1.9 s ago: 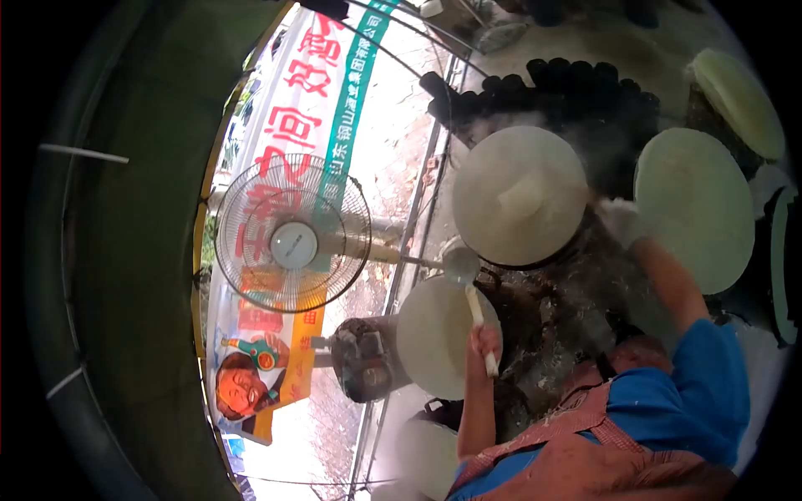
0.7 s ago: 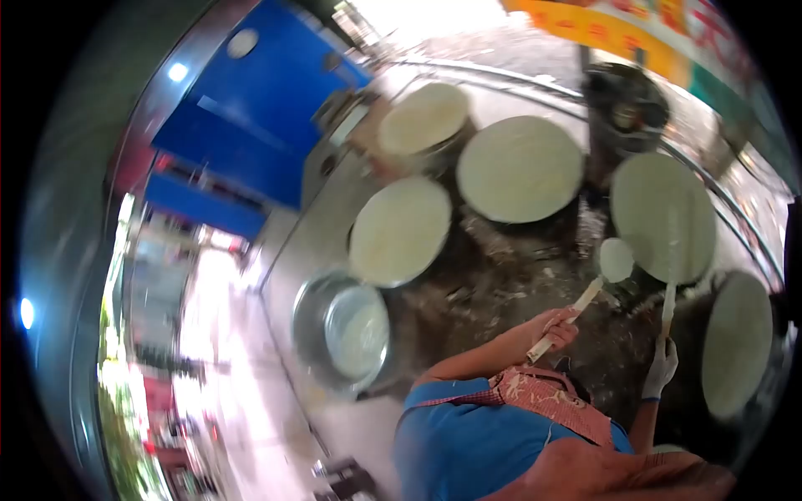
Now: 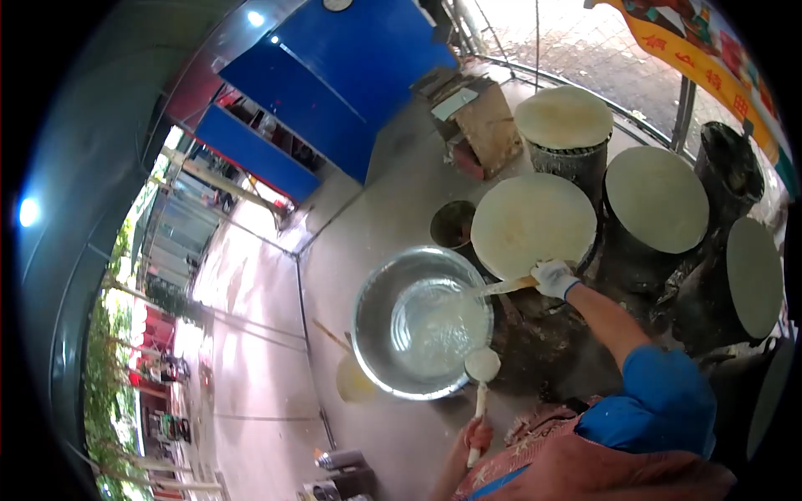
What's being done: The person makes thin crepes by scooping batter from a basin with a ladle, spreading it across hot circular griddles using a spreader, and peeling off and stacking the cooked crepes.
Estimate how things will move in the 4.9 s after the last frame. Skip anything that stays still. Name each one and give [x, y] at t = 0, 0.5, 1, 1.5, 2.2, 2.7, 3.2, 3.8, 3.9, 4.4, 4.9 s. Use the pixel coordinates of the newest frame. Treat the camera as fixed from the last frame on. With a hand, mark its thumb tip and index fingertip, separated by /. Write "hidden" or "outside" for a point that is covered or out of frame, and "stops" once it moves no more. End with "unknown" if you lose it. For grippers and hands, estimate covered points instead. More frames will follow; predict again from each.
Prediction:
long-handled metal ladle: [481, 398] [477, 370] [502, 342] [502, 320] [424, 368] [429, 358] [406, 348] [271, 342] [332, 368] [434, 340] [513, 215]
long flat wooden spreader: [504, 287] [530, 38] [523, 21] [618, 93] [475, 207] [446, 317] [451, 342] [357, 297] [406, 335] [511, 339] [585, 223]
thin round crepe: [534, 225] [562, 110] [544, 97] [560, 105] [565, 117] stops
left hand: [479, 415]/[474, 429] [478, 392]/[478, 405] [515, 354]/[521, 363] [516, 324]/[523, 328] [428, 387]/[433, 384] [436, 363]/[435, 364] [411, 356]/[415, 368] [295, 381]/[298, 374] [337, 389]/[339, 407] [430, 348]/[439, 347] [520, 237]/[519, 239]
right hand: [537, 286]/[538, 274] [593, 85]/[600, 82] [544, 35]/[547, 37] [603, 115]/[601, 118] [514, 209]/[515, 207] [466, 313]/[477, 306] [488, 356]/[499, 348] [420, 327]/[417, 316] [461, 352]/[466, 348] [553, 366]/[562, 358] [625, 279]/[631, 271]

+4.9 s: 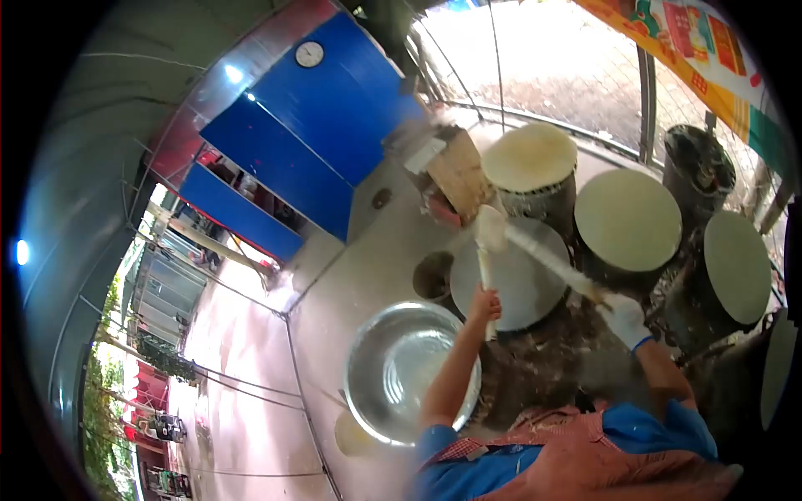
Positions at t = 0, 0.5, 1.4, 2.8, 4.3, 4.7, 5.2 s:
long-handled metal ladle: [485, 266] [464, 237] [453, 349] [450, 405] [429, 435] [423, 447] [439, 432]
long flat wooden spreader: [554, 264] [533, 251] [501, 265] [494, 259] [490, 335] [500, 336] [547, 292]
left hand: [494, 286]/[493, 288] [473, 272]/[461, 250] [458, 384]/[447, 362] [486, 431]/[467, 423] [450, 471]/[440, 459] [441, 486]/[444, 487] [454, 465]/[458, 472]
right hand: [599, 309]/[604, 300] [560, 281]/[565, 277] [528, 292]/[530, 292] [532, 252]/[539, 254] [524, 367]/[530, 360] [528, 360]/[533, 354] [578, 321]/[581, 323]

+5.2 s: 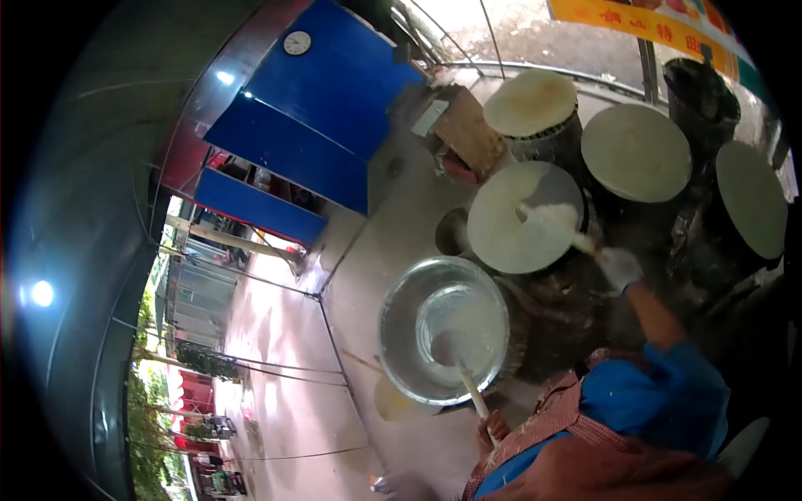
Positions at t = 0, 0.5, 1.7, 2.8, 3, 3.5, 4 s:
long-handled metal ladle: [467, 381] [499, 348] [484, 354] [511, 309] [523, 305] [580, 278] [579, 297]
long flat wooden spreader: [561, 229] [563, 199] [559, 177] [558, 275] [562, 275] [621, 234] [584, 183]
left hand: [485, 414]/[489, 422] [504, 389]/[506, 400] [492, 380]/[496, 366] [511, 329]/[506, 335] [524, 326]/[531, 314] [577, 303]/[588, 291] [574, 323]/[585, 313]
right hand: [596, 257]/[600, 259] [580, 218]/[584, 217] [584, 202]/[587, 200] [593, 299]/[596, 287] [609, 308]/[612, 289] [670, 268]/[676, 258] [637, 185]/[638, 180]

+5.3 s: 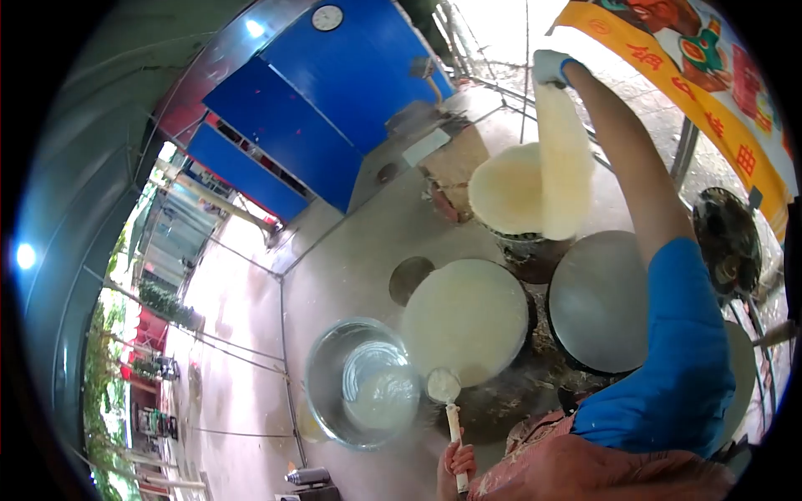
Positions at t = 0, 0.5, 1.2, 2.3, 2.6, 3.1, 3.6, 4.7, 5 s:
long-handled metal ladle: [452, 420] [454, 415] [452, 413] [380, 440] [384, 431] [389, 416] [206, 419] [556, 411] [621, 307]
long flat wooden spreader: hidden [574, 135] [547, 147] [400, 293] [379, 399] [387, 411] [271, 381] [617, 429] [664, 352]
thin round crepe: [565, 160] [516, 183] [521, 197] [525, 189] stops
left hand: [456, 442]/[466, 428] [462, 430]/[468, 417] [462, 421]/[466, 409] [391, 452]/[391, 453] [391, 436]/[391, 440] [393, 422]/[393, 426] [216, 435]/[224, 436] [538, 420]/[552, 424] [614, 338]/[613, 329]
right hand: [540, 79]/[543, 78] [568, 179]/[567, 182] [560, 155]/[562, 155] [446, 283]/[446, 277] [388, 391]/[395, 386] [404, 420]/[415, 414] [312, 395]/[307, 382] [629, 488]/[637, 484] [661, 418]/[669, 411]

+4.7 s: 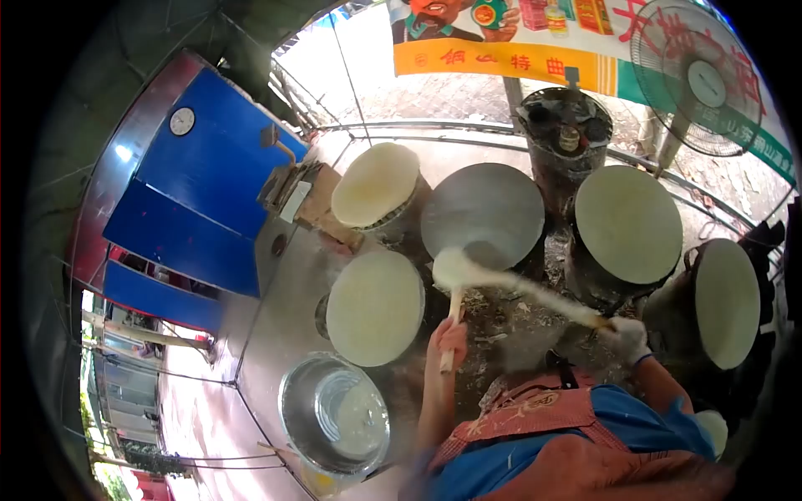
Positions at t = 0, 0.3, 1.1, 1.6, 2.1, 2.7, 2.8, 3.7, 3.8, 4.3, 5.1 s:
long-handled metal ladle: [455, 301] [462, 204] [420, 228] [422, 287] [425, 290] [422, 327] [421, 331] [420, 351] [418, 356] [398, 365] [379, 390]
long flat wooden spreader: [541, 296] [524, 211] [487, 195] [491, 208] [495, 206] [477, 207] [483, 220] [491, 227] [483, 206] [567, 245] [507, 258]
left hand: [448, 318]/[459, 311] [473, 228]/[470, 224] [425, 272]/[414, 250] [425, 333]/[416, 313] [438, 334]/[421, 317] [448, 363]/[425, 351] [448, 364]/[425, 353] [452, 385]/[431, 374] [450, 392]/[427, 381] [411, 408]/[397, 389] [387, 435]/[392, 443]
right hand: [603, 332]/[609, 326] [569, 258]/[573, 249] [512, 212]/[518, 213] [509, 232]/[513, 232] [531, 218]/[531, 220] [518, 206]/[522, 209] [526, 214]/[531, 215] [532, 200]/[532, 203] [514, 194]/[513, 197] [581, 262]/[582, 261] [531, 298]/[533, 299]

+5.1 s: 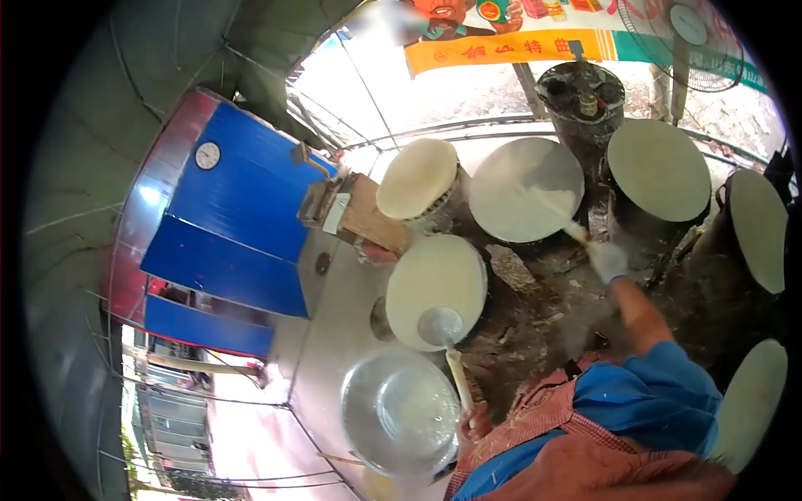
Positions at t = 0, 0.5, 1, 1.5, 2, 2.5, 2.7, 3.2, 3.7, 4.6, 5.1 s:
long-handled metal ladle: [455, 362] [492, 323] [502, 311] [487, 320] [476, 288] [518, 215] [496, 256] [567, 304] [666, 379] [693, 394] [691, 361]
long flat wooden spreader: [559, 215] [569, 179] [555, 132] [548, 192] [568, 168] [555, 211] [538, 216] [637, 218] hidden hidden hidden
left hand: [468, 409]/[473, 418] [502, 366]/[506, 371] [515, 349]/[518, 350] [493, 351]/[497, 351] [477, 313]/[482, 305] [525, 224]/[521, 236] [502, 280]/[509, 281] [544, 338]/[538, 347] [645, 379]/[633, 382] [676, 396]/[682, 405] [672, 360]/[677, 371]
right hand: [588, 249]/[589, 252] [585, 200]/[589, 203] [575, 157]/[578, 163] [573, 221]/[574, 221] [593, 184]/[599, 187] [581, 239]/[585, 239] [590, 254]/[589, 245] [645, 274]/[650, 281] outside unknown

